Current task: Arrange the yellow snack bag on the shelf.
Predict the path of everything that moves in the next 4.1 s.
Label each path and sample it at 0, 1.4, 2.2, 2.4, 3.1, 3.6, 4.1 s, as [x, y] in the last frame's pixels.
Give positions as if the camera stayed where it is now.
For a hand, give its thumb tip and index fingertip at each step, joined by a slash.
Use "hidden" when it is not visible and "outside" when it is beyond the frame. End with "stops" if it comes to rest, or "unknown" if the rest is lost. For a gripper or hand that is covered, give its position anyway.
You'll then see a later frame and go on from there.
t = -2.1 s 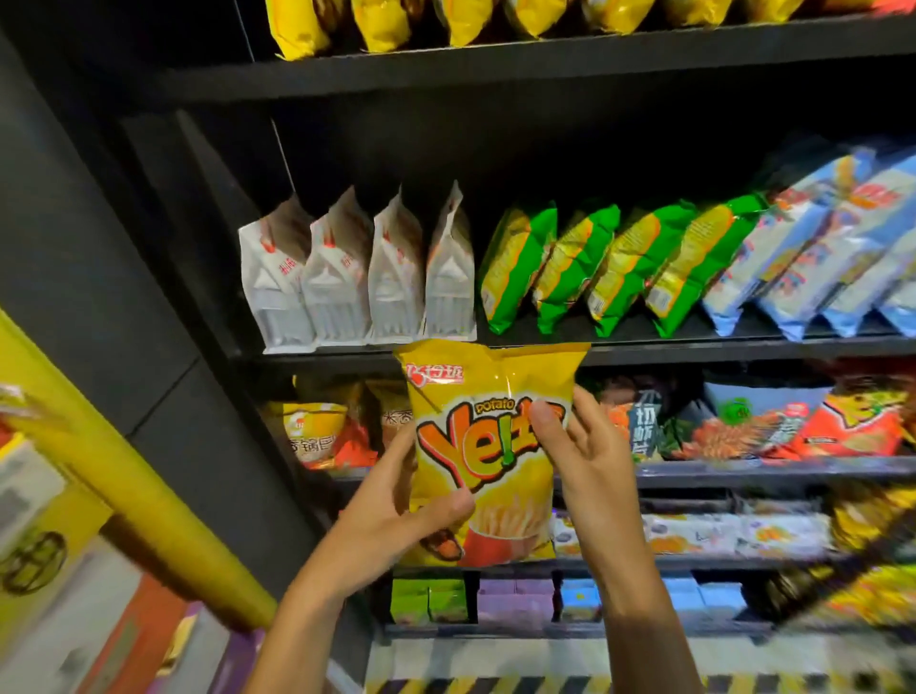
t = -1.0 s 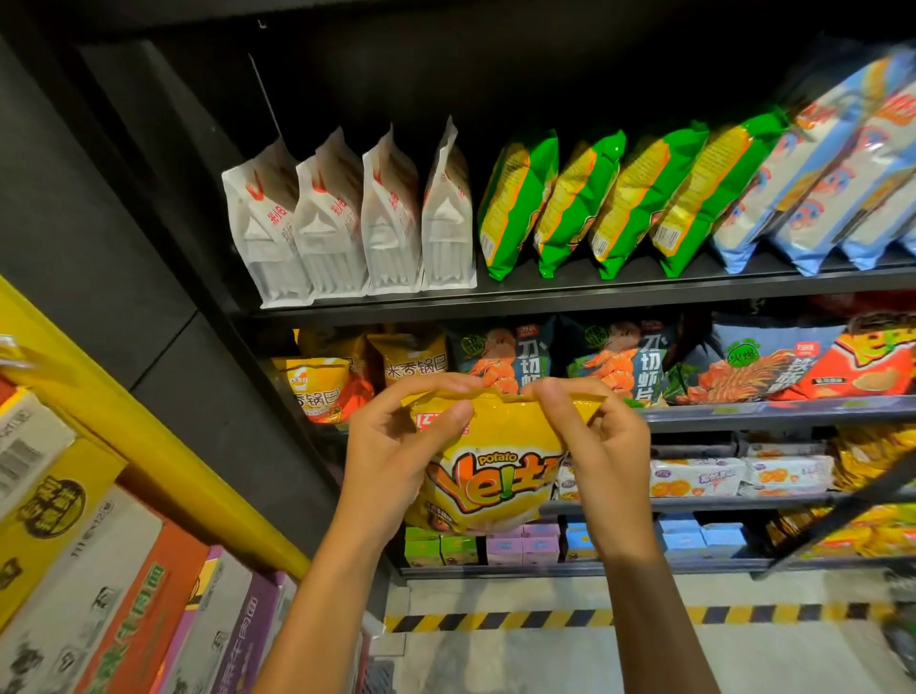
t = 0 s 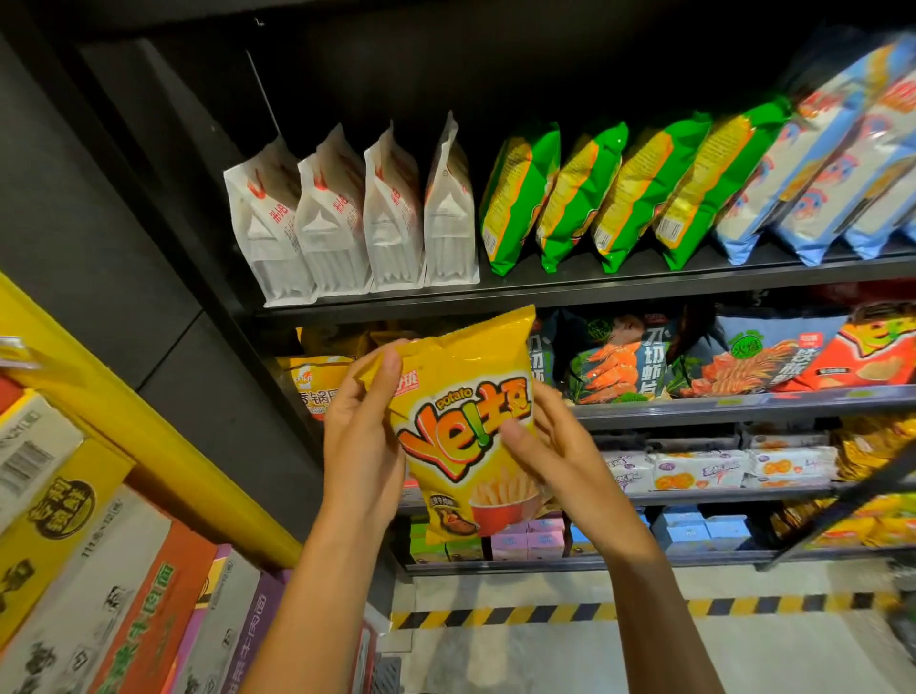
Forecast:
yellow potato snack bag: [467, 429] [439, 391] [471, 394] [455, 402] [500, 426] [475, 417] [478, 421]
left hand: [402, 361]/[412, 348] [394, 379]/[407, 372] [443, 411]/[403, 347] [424, 399]/[419, 345] [433, 381]/[447, 373] [442, 410]/[448, 381] [428, 394]/[454, 376]
right hand: [503, 418]/[503, 378] [521, 388]/[475, 381] [519, 421]/[529, 357] [493, 467]/[493, 385] [528, 425]/[525, 398] [528, 410]/[504, 394] [532, 389]/[535, 459]

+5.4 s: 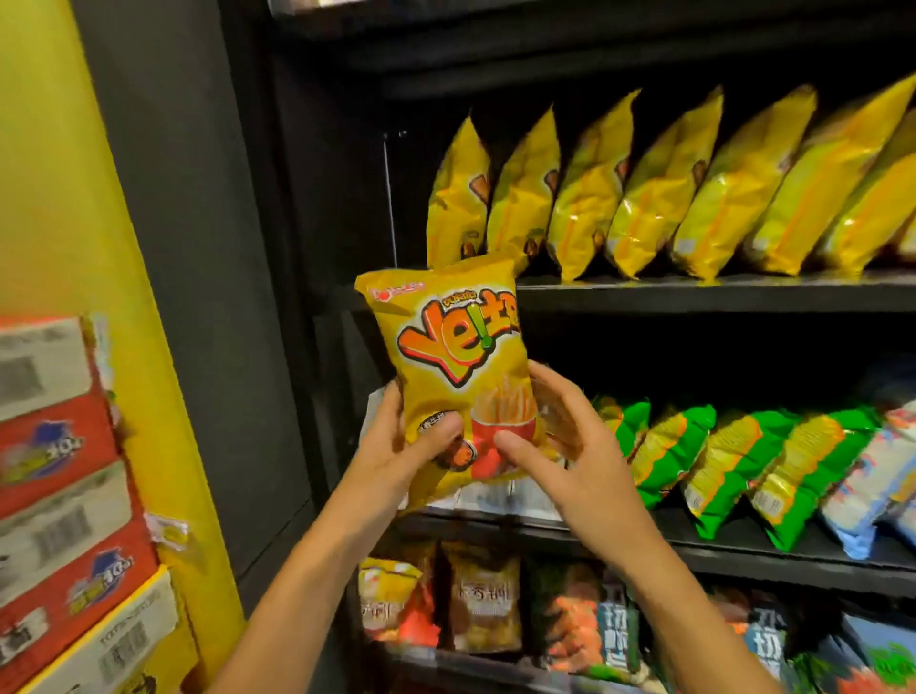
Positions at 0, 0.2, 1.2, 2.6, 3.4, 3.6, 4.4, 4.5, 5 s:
yellow potato snack bag: [458, 375] [416, 268] [388, 186] [384, 201] hidden hidden hidden hidden hidden
left hand: [463, 418]/[440, 368] [437, 339]/[405, 271] [405, 246]/[357, 160] [584, 301]/[601, 252] unknown
right hand: [498, 439]/[521, 368] [464, 339]/[486, 270] [418, 242]/[439, 184] [675, 323]/[676, 263] unknown

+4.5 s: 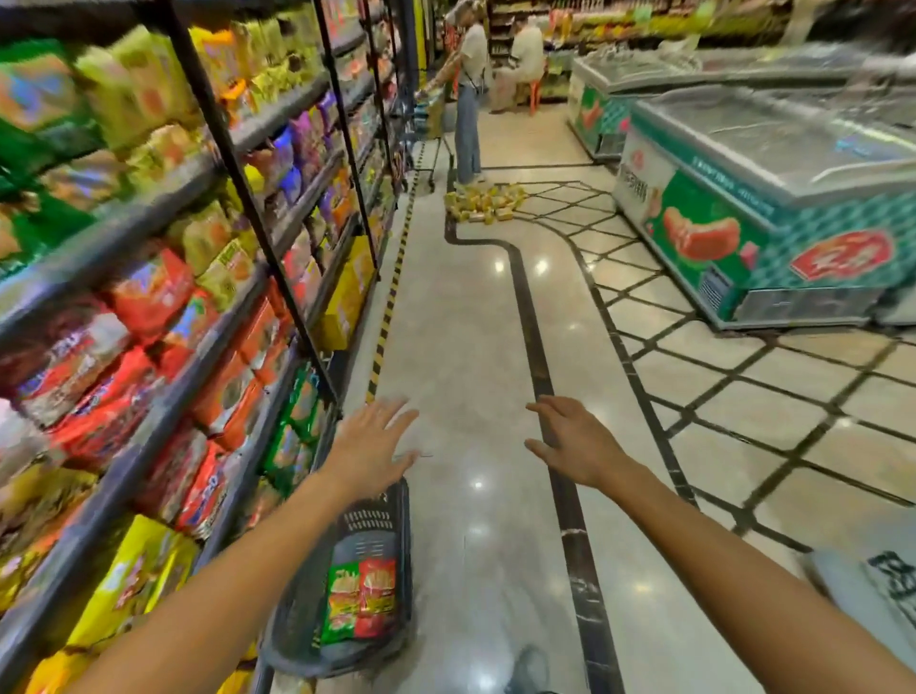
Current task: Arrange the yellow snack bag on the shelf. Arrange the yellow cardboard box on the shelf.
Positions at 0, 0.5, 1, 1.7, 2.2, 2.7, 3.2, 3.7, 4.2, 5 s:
yellow Panpan bread cardboard box: [339, 312] [339, 312] [339, 312] [339, 312] [339, 312] [339, 312] [339, 312] [336, 310] [330, 309] [375, 303]
left hand: [421, 446]/[411, 413] [432, 326]/[419, 317] [404, 262]/[394, 257] [380, 214]/[365, 223] [361, 239]/[351, 243] [370, 259]/[362, 272] [364, 304]/[347, 306] [341, 313]/[325, 313] [338, 315]/[327, 313] [385, 306]/[376, 307]
right hand: [526, 441]/[530, 403] [504, 317]/[505, 301] [467, 248]/[469, 239] [411, 200]/[406, 198] [380, 203]/[372, 203] [380, 242]/[371, 242] [372, 274]/[361, 271] [350, 285]/[340, 273] [349, 287]/[343, 274] [393, 280]/[384, 268]

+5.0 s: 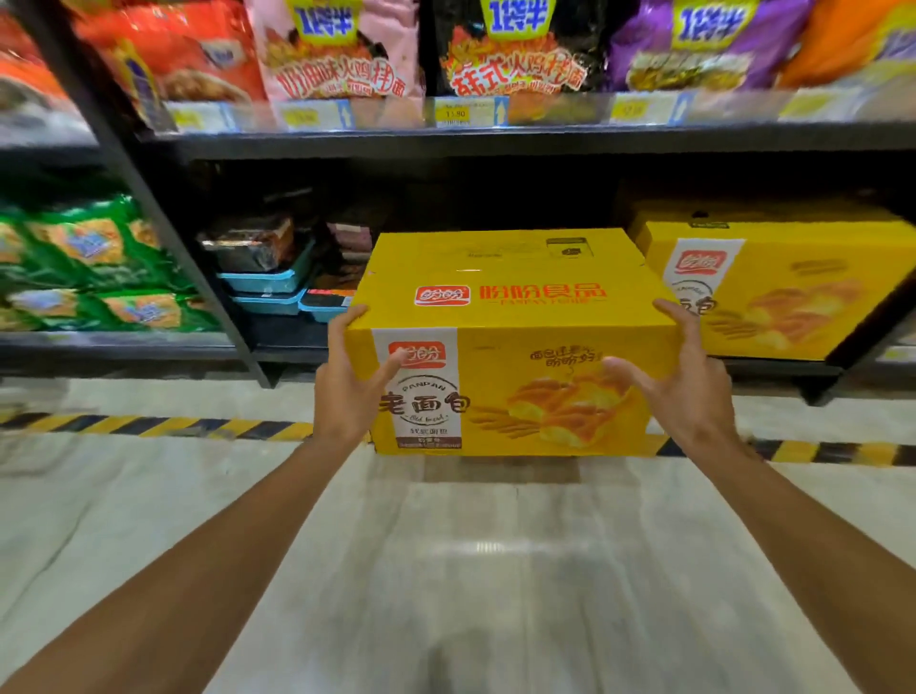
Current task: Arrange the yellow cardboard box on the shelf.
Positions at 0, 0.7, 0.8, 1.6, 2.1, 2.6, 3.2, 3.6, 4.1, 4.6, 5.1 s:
yellow Panpan bread cardboard box: [512, 346] [492, 487] [492, 487] [510, 477] [508, 459] [511, 456] [510, 463] [515, 462] [512, 474] [521, 487] [519, 464]
left hand: [401, 350]/[363, 309] [370, 442]/[333, 399] [372, 442]/[335, 398] [392, 497]/[367, 437] [405, 464]/[366, 400] [413, 491]/[346, 392] [411, 506]/[343, 404] [410, 470]/[369, 394] [416, 517]/[370, 423] [389, 483]/[362, 405] [401, 422]/[353, 357]
right hand: [611, 358]/[666, 304] [610, 476]/[660, 408] [614, 476]/[661, 406] [635, 492]/[652, 447] [607, 477]/[642, 409] [621, 506]/[674, 405] [625, 511]/[683, 415] [624, 463]/[660, 404] [633, 522]/[661, 438] [657, 479]/[687, 416] [662, 423]/[709, 369]

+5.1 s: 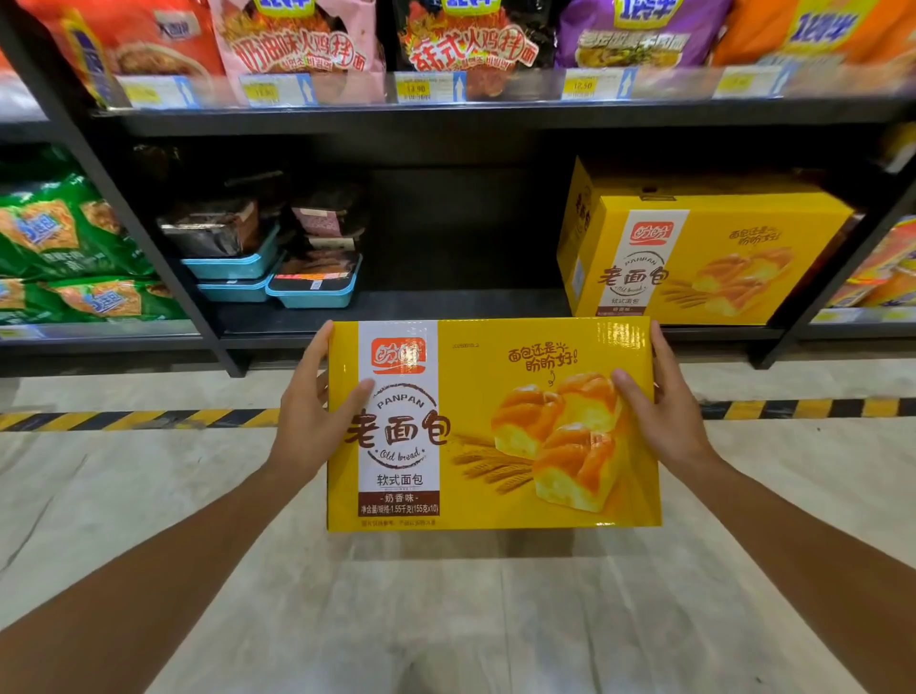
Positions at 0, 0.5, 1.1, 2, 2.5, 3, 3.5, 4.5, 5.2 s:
yellow Panpan bread cardboard box: [491, 425] [490, 402] [489, 384] [492, 386] [490, 429] [489, 431] [485, 442] [480, 417] [488, 446]
left hand: [375, 382]/[325, 323] [387, 385]/[336, 320] [397, 412]/[350, 329] [401, 446]/[348, 357] [388, 469]/[347, 381] [379, 506]/[342, 410] [369, 393]/[302, 320] [387, 447]/[342, 330] [322, 351]/[350, 386]
right hand: [618, 371]/[658, 320] [606, 400]/[643, 344] [604, 378]/[639, 334] [588, 414]/[644, 354] [588, 426]/[616, 377] [597, 488]/[636, 412] [613, 399]/[665, 349] [581, 446]/[633, 339] [642, 348]/[608, 386]

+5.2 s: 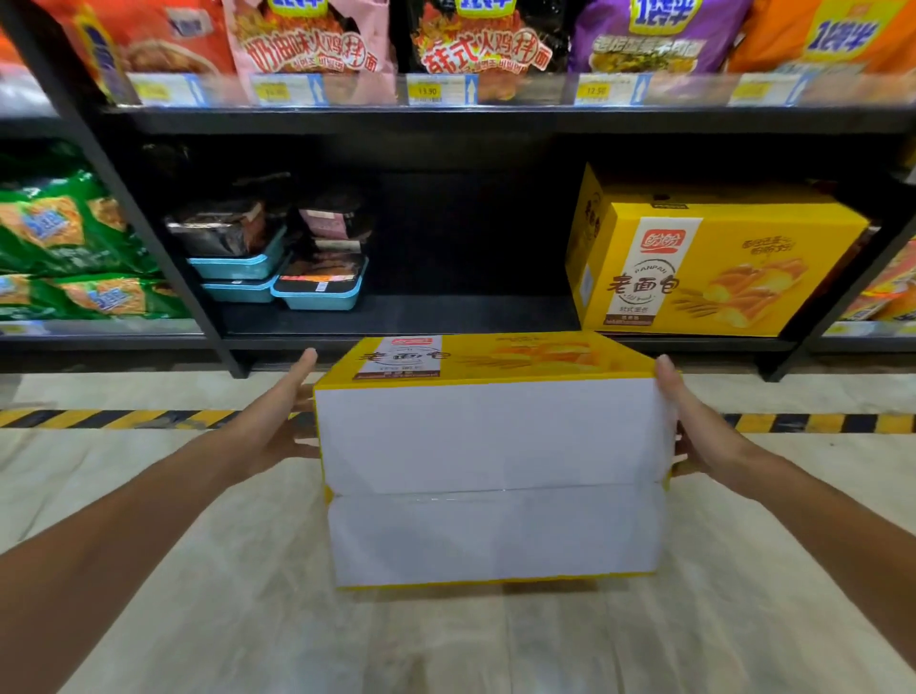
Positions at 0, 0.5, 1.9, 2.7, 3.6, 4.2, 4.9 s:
yellow Panpan bread cardboard box: [494, 455] [501, 430] [463, 461] [449, 439] [433, 497] [392, 447] [397, 450]
left hand: [327, 353]/[354, 390] [373, 424]/[362, 390] [446, 422]/[329, 419] [410, 442]/[359, 411] [374, 606]/[346, 498] [268, 387]/[244, 334] [269, 386]/[263, 344]
right hand: [656, 357]/[618, 396] [644, 434]/[626, 416] [565, 576]/[586, 475] [576, 411]/[590, 392] [542, 530]/[557, 437] [472, 418]/[514, 320] [477, 419]/[507, 327]

